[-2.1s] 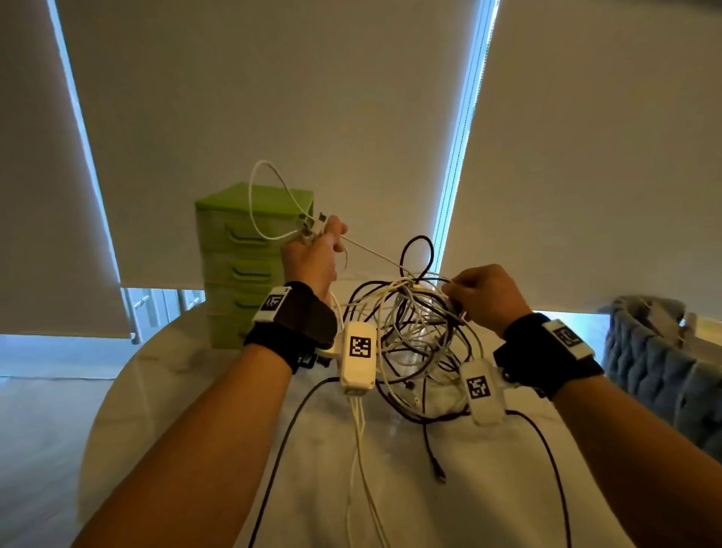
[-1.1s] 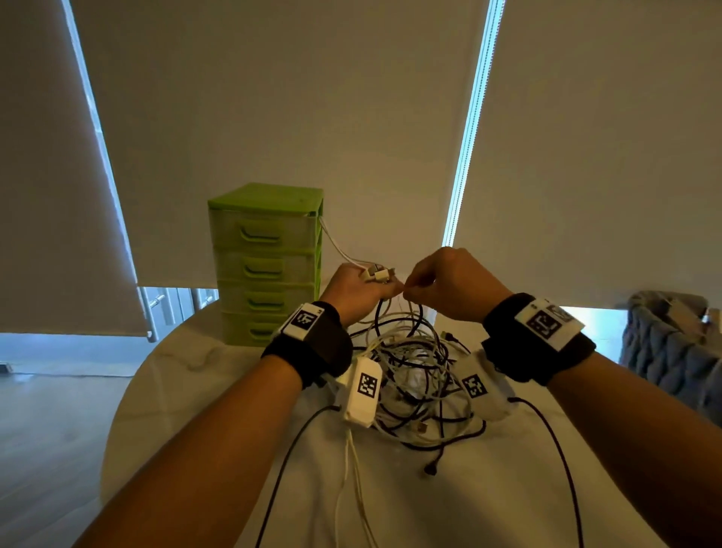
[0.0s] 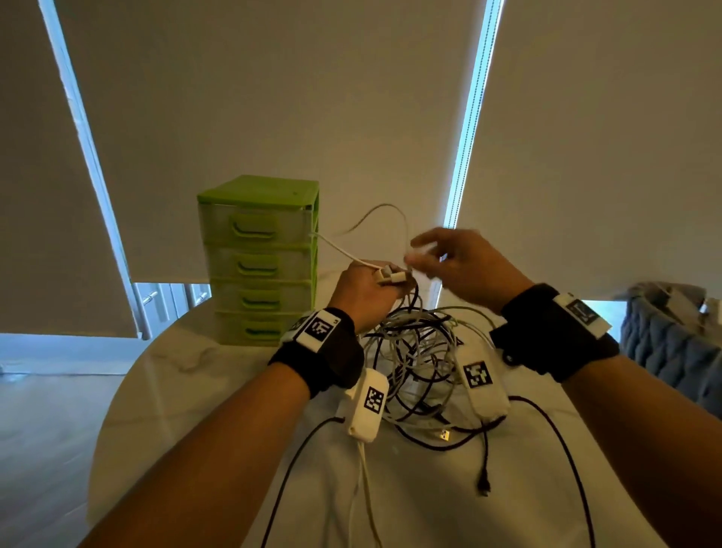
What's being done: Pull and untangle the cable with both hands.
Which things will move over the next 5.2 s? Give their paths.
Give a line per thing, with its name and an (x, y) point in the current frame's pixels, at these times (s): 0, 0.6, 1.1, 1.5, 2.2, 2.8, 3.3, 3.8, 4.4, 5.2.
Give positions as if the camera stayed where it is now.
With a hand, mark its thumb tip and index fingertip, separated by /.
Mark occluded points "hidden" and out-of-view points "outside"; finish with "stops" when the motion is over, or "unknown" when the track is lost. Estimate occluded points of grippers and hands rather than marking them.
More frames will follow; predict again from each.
tangle of black and white cables: (420, 367) (414, 360) (419, 328) (432, 378) (422, 342) (440, 322) (448, 339) (422, 326) (407, 324) (402, 326)
bunch of white USB cables: (372, 311) (345, 283) (324, 278) (365, 287) (370, 315) (349, 300) (392, 311) (367, 298) (347, 318) (340, 319)
left hand: (412, 283)/(411, 288) (374, 242)/(374, 249) (335, 222)/(333, 231) (397, 232)/(395, 241) (418, 305)/(413, 288) (382, 262)/(369, 276) (447, 284)/(426, 294) (390, 279)/(389, 275) (362, 290)/(359, 283) (352, 300)/(352, 289)
right hand: (403, 256)/(407, 254) (426, 306)/(425, 276) (449, 273)/(447, 278) (407, 318)/(411, 314) (444, 250)/(434, 247) (485, 253)/(489, 261) (448, 239)/(454, 263) (458, 243)/(452, 259) (494, 270)/(496, 266) (486, 284)/(479, 289)

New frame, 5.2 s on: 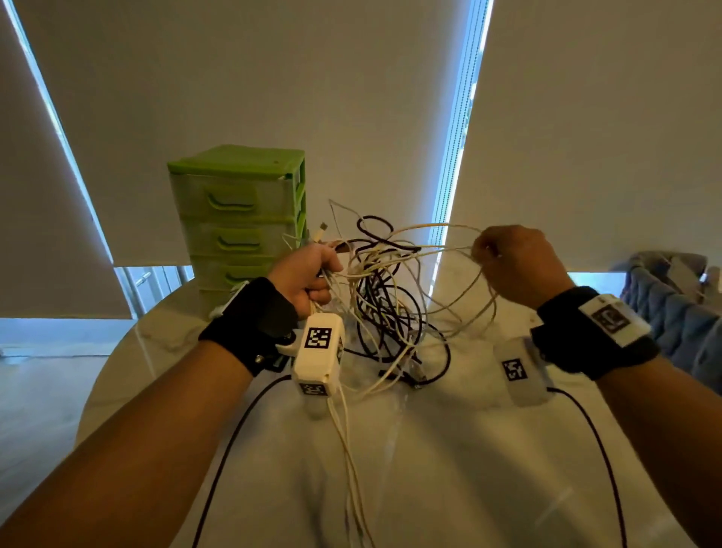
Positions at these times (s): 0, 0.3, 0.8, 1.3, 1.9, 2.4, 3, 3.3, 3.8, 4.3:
tangle of black and white cables: (390, 299) (399, 303) (410, 322) (407, 319) (406, 304) (407, 346) (382, 322) (383, 326) (385, 330) (414, 334)
bunch of white USB cables: (325, 294) (342, 292) (359, 291) (357, 299) (322, 300) (350, 299) (269, 299) (279, 303) (297, 269) (401, 310)
left hand: (338, 273)/(337, 262) (356, 275)/(351, 258) (387, 263)/(394, 241) (383, 277)/(388, 261) (350, 272)/(364, 267) (378, 260)/(391, 263) (324, 275)/(303, 292) (336, 259)/(316, 266) (331, 254)/(314, 209) (461, 294)/(467, 263)
right hand: (478, 255)/(471, 259) (426, 257)/(421, 231) (404, 270)/(398, 269) (412, 262)/(410, 232) (513, 192)/(521, 215) (371, 306)/(380, 284) (594, 216)/(584, 213) (516, 240)/(516, 250) (560, 177)/(556, 194) (543, 172)/(528, 185)

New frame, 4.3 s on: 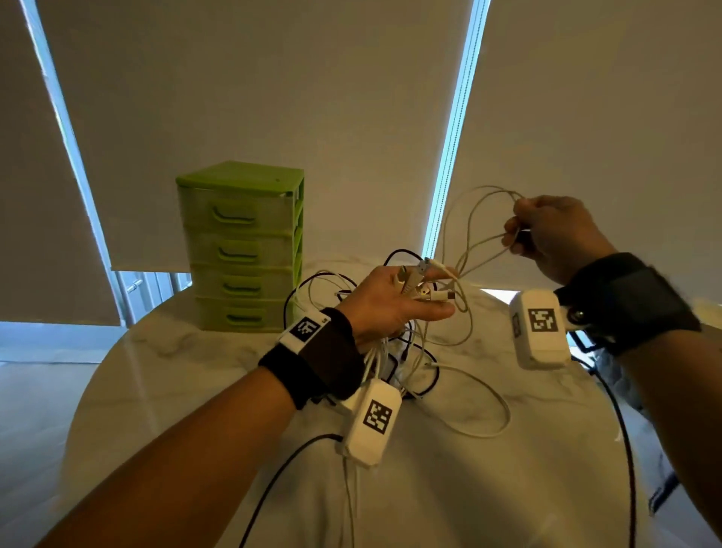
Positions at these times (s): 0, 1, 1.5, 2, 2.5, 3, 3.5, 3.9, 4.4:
tangle of black and white cables: (400, 345) (379, 348) (368, 358) (369, 338) (358, 349) (350, 348) (358, 349) (388, 335) (390, 335)
bunch of white USB cables: (389, 322) (333, 309) (315, 298) (304, 312) (303, 333) (207, 272) (315, 295) (225, 262) (279, 285)
left hand: (444, 309)/(451, 280) (349, 245)/(363, 255) (310, 221)/(324, 231) (338, 236)/(330, 270) (353, 317)/(374, 308) (232, 182)/(245, 184) (351, 265)/(360, 271) (252, 192)/(264, 189) (326, 240)/(334, 227)
right hand: (520, 201)/(506, 213) (377, 245)/(388, 220) (347, 329)/(335, 291) (414, 249)/(400, 253) (380, 178)/(367, 181) (339, 267)/(330, 269) (360, 151)/(342, 146) (403, 278)/(409, 279) (362, 274)/(350, 283)

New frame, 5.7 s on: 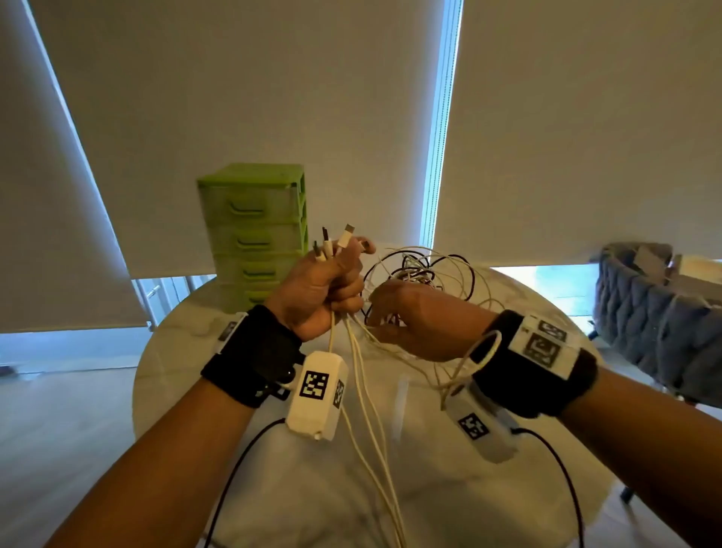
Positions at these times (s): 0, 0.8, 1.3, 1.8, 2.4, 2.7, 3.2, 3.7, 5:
tangle of black and white cables: (420, 282) (384, 301) (396, 301) (392, 304) stops
bunch of white USB cables: (342, 314) (303, 307) (288, 310) (287, 316) (295, 314) (296, 308) (307, 309) (313, 311) (329, 302)
left hand: (365, 240)/(376, 252) (311, 251)/(327, 266) (287, 243)/(305, 253) (307, 255)/(325, 262) (322, 259)/(334, 260) (322, 292)/(336, 254) (331, 297)/(334, 262) (341, 285)/(325, 281) (345, 259)/(352, 271)
right hand: (371, 331)/(364, 326) (381, 273)/(376, 274) (413, 282)/(399, 282) (421, 281)/(408, 275) (319, 247)/(322, 244) (323, 255)/(305, 251) (307, 264)/(308, 258) (307, 248)/(294, 243) (344, 233)/(346, 229)

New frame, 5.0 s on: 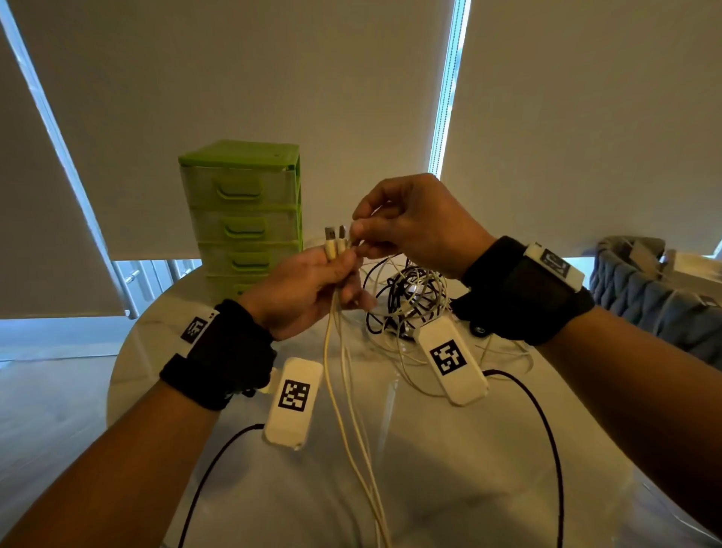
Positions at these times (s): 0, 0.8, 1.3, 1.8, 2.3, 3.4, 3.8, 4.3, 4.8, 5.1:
bunch of white USB cables: (336, 305) (361, 316) (398, 313) (454, 326) (491, 404) (690, 499) (721, 512) (670, 520) outside outside
left hand: (355, 256)/(362, 270) (380, 241)/(383, 265) (408, 193)/(406, 239) (429, 210)/(419, 252) (505, 291)/(486, 320) outside outside outside outside outside
right hand: (355, 226)/(357, 222) (372, 236)/(363, 233) (399, 331)/(372, 298) (601, 408)/(573, 428) outside outside (690, 540)/(661, 513) (619, 529)/outside outside/(634, 529) (676, 519)/(658, 519)

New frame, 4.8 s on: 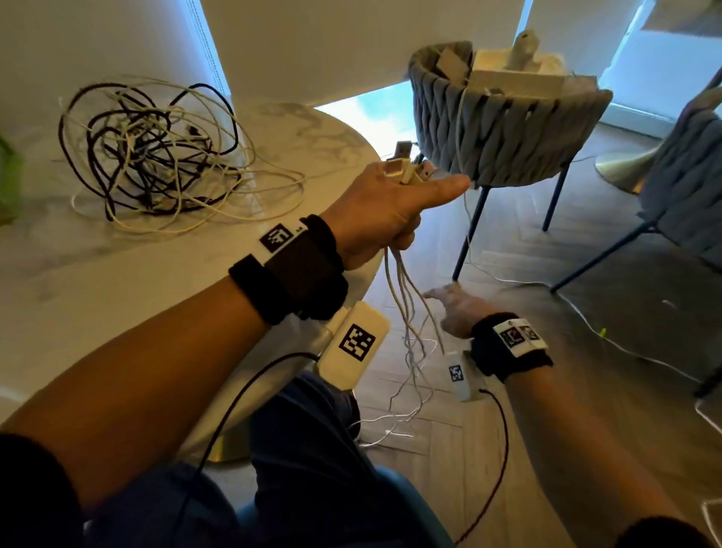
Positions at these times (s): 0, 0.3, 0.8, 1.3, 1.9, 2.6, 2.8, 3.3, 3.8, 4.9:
tangle of black and white cables: (156, 153) (156, 153) (156, 153) (156, 153) (156, 153) (156, 153) (137, 175) (98, 179) (123, 154) (59, 147)
bunch of white USB cables: (400, 266) (413, 264) (403, 235) (308, 229) (118, 237) (43, 245) (36, 245) (6, 223) outside (35, 225)
left hand: (455, 187)/(415, 200) (481, 182)/(446, 201) (433, 129)/(391, 166) (317, 141)/(291, 159) (143, 183)/(80, 171) outside/(15, 164) outside/(13, 163) outside outside (16, 122)/(34, 114)
right hand: (443, 325)/(423, 298) (390, 276)/(386, 282) (434, 290)/(438, 290) (304, 109)/(260, 88) (36, 144)/(14, 141) (53, 151)/(35, 147) (57, 126)/(67, 127) outside/(24, 174) (59, 34)/(60, 47) outside

